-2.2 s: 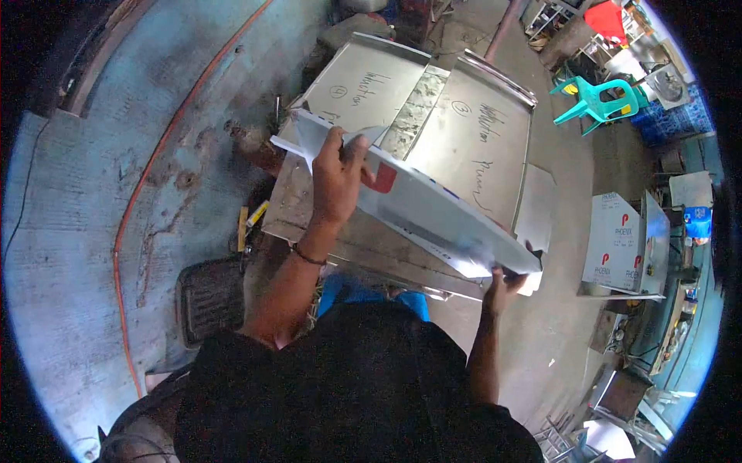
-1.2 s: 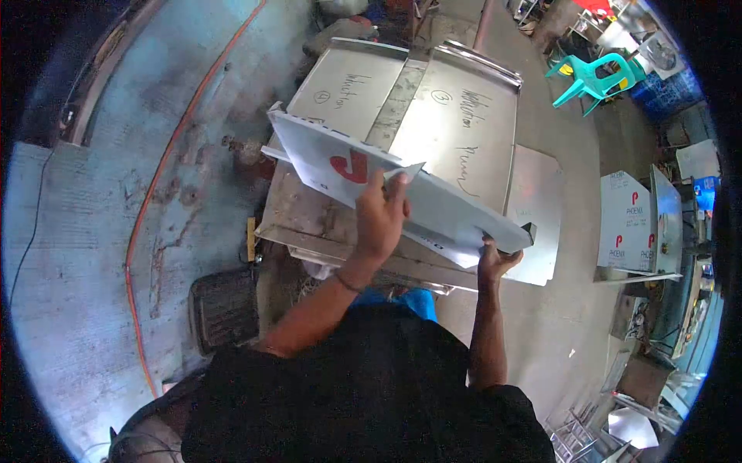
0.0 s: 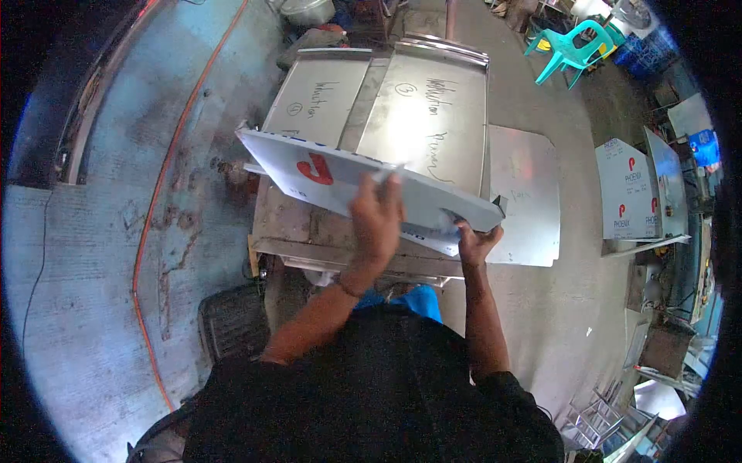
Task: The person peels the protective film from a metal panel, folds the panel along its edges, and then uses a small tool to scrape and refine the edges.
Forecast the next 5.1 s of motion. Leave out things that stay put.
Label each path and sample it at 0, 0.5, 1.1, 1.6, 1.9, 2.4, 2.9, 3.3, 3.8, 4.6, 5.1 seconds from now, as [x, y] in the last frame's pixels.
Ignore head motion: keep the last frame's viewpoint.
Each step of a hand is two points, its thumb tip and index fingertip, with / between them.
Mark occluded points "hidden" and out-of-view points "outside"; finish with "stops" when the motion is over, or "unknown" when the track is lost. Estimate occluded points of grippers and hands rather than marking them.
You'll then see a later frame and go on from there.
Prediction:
film-covered steel panel with red logo: [354, 185] [364, 187] [375, 190] [371, 192] [366, 190] [327, 203] [289, 190] [258, 202] [241, 140] [323, 134] [291, 137]
small triangular metal scraper: [388, 174] [422, 190] [474, 203] [487, 210] [420, 209] [317, 171] [311, 171] [233, 208] [207, 157] [223, 128] [177, 123]
left hand: [397, 178]/[392, 187] [435, 190]/[427, 197] [474, 208]/[464, 210] [487, 216]/[474, 215] [429, 209]/[427, 209] [322, 177]/[309, 154] [325, 207]/[320, 193] [236, 212]/[237, 205] [202, 164]/[218, 153] [214, 136]/[235, 127] [170, 128]/[188, 130]
right hand: [454, 220]/[483, 208] [471, 225]/[483, 205] [472, 219]/[478, 200] [463, 220]/[472, 211] [485, 228]/[486, 211] [567, 263]/[550, 222] [251, 167]/[270, 142] [247, 187]/[259, 171] [284, 169]/[272, 82] [458, 188]/[552, 137] [364, 146]/[397, 56]

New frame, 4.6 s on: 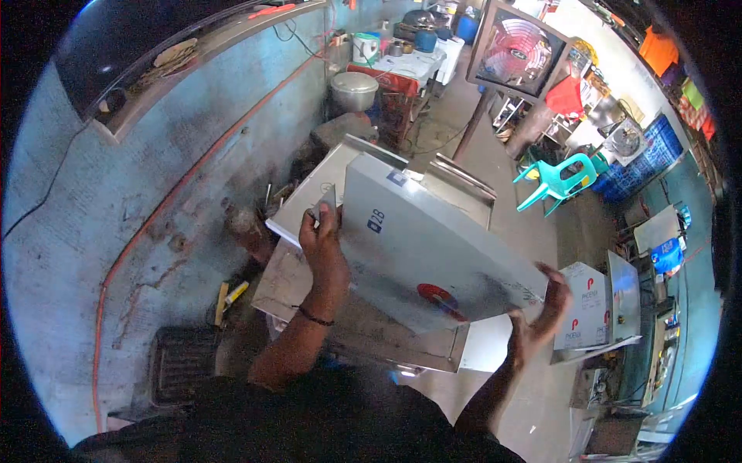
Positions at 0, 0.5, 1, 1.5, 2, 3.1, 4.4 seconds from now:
small triangular metal scraper: [327, 199] [326, 183] [354, 157] [353, 152] [360, 157] [390, 167] [460, 213]
left hand: [322, 204]/[332, 202] [324, 186]/[329, 194] [356, 161]/[353, 177] [356, 158]/[352, 168] [363, 161]/[357, 174] [404, 180]/[394, 191] [461, 218]/[447, 227]
right hand: [505, 304]/[554, 280] [469, 271]/[512, 231] [473, 265]/[512, 239] [472, 264]/[513, 239] [475, 261]/[513, 236] [474, 262]/[513, 236] [476, 284]/[484, 275]

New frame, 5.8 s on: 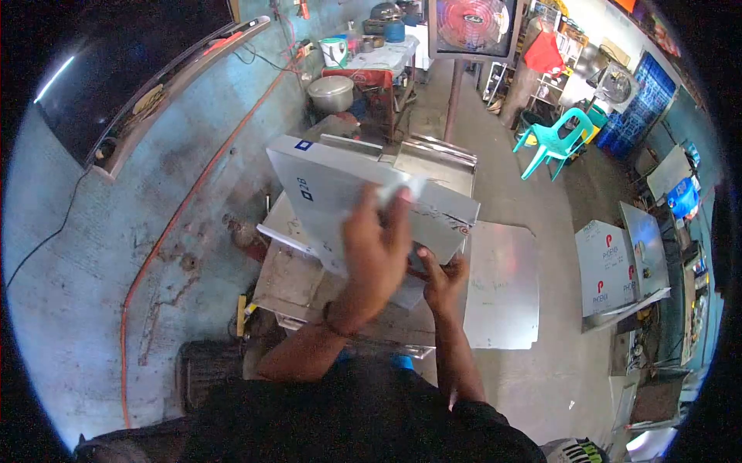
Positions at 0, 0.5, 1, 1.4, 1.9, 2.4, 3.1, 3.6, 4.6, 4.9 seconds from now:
film-covered steel panel with red logo: [348, 203] [368, 215] [381, 217] [388, 217] [349, 230] [335, 235] [375, 244] [367, 229] [349, 223] [360, 243]
small triangular metal scraper: [405, 188] [452, 209] [314, 219] [272, 223] [309, 220] [308, 223] [369, 178] [312, 132] [287, 173] [295, 187]
left hand: [408, 195]/[400, 204] [446, 214]/[434, 225] [311, 226]/[318, 225] [270, 220]/[279, 224] [306, 219]/[310, 229] [304, 222]/[310, 233] [357, 167]/[376, 180] [305, 137]/[309, 127] [275, 173]/[288, 177] [286, 185]/[298, 194]
right hand: [422, 250]/[426, 240] [427, 250]/[427, 243] [434, 252]/[444, 239] [453, 248]/[472, 233] [445, 247]/[522, 240] [338, 222]/[347, 176] [389, 267]/[414, 222] [385, 238]/[409, 201] [360, 245]/[391, 196] [377, 277]/[410, 243]

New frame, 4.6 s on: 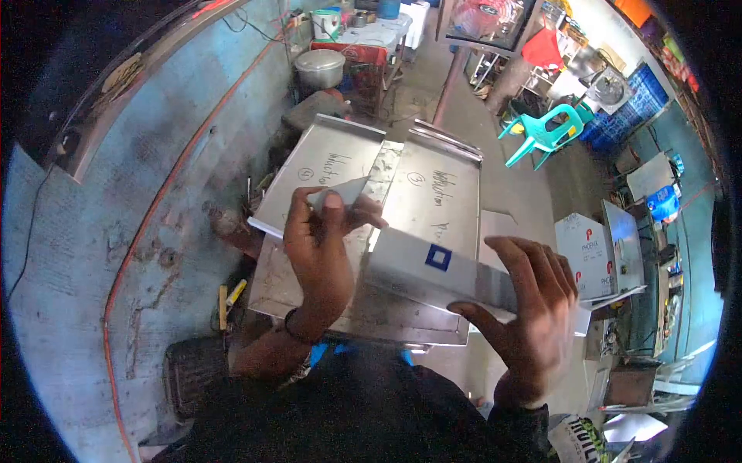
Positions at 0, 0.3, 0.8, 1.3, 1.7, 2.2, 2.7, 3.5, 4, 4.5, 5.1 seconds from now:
film-covered steel panel with red logo: [446, 272] [438, 283] [399, 304] [386, 311] [378, 303] [403, 304] [356, 300] [319, 285] stops
small triangular metal scraper: [345, 192] [335, 199] [315, 260] [296, 244] [347, 246] [386, 255] [302, 244] [238, 260] stops
left hand: [331, 192]/[343, 195] [325, 198]/[337, 207] [305, 256]/[307, 258] [292, 245]/[289, 245] [348, 245]/[339, 240] [386, 256]/[380, 248] [297, 244]/[294, 242] [228, 257]/[232, 259] [251, 254]/[244, 251] [244, 262]/[236, 256] [243, 263]/[235, 257]
right hand: [460, 298]/[500, 248] [461, 321]/[498, 288] [533, 338]/[553, 290] [525, 334]/[520, 309] [490, 324]/[488, 298] [483, 324]/[484, 307] [375, 304]/[384, 277] [285, 276]/[294, 258] stops

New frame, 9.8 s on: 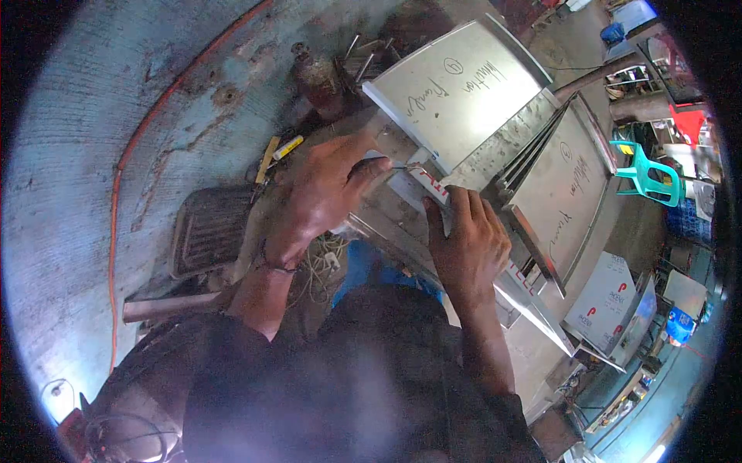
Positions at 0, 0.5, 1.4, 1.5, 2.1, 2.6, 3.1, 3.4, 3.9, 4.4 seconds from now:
film-covered steel panel with red logo: [478, 251] [477, 251] [486, 252] [489, 252] [520, 282] [488, 253] [488, 243] stops
small triangular metal scraper: [380, 160] [384, 168] [415, 191] [418, 194] [461, 240] [480, 192] [439, 167] [447, 195] [445, 193] [455, 209]
left hand: [391, 164]/[375, 155] [395, 175]/[380, 161] [417, 200]/[406, 189] [423, 202]/[414, 190] [462, 246]/[454, 230] [488, 193]/[464, 178] [450, 169]/[431, 157] [451, 199]/[443, 188] [445, 200]/[436, 190] [451, 212]/[446, 203]
right hand: [433, 203]/[455, 196] [432, 211]/[453, 199] [434, 203]/[454, 181] [436, 207]/[454, 174] [456, 216]/[461, 200] [494, 212]/[509, 186] [494, 210]/[496, 201] [499, 211]/[500, 200] [501, 205]/[504, 188] [512, 202]/[521, 174]

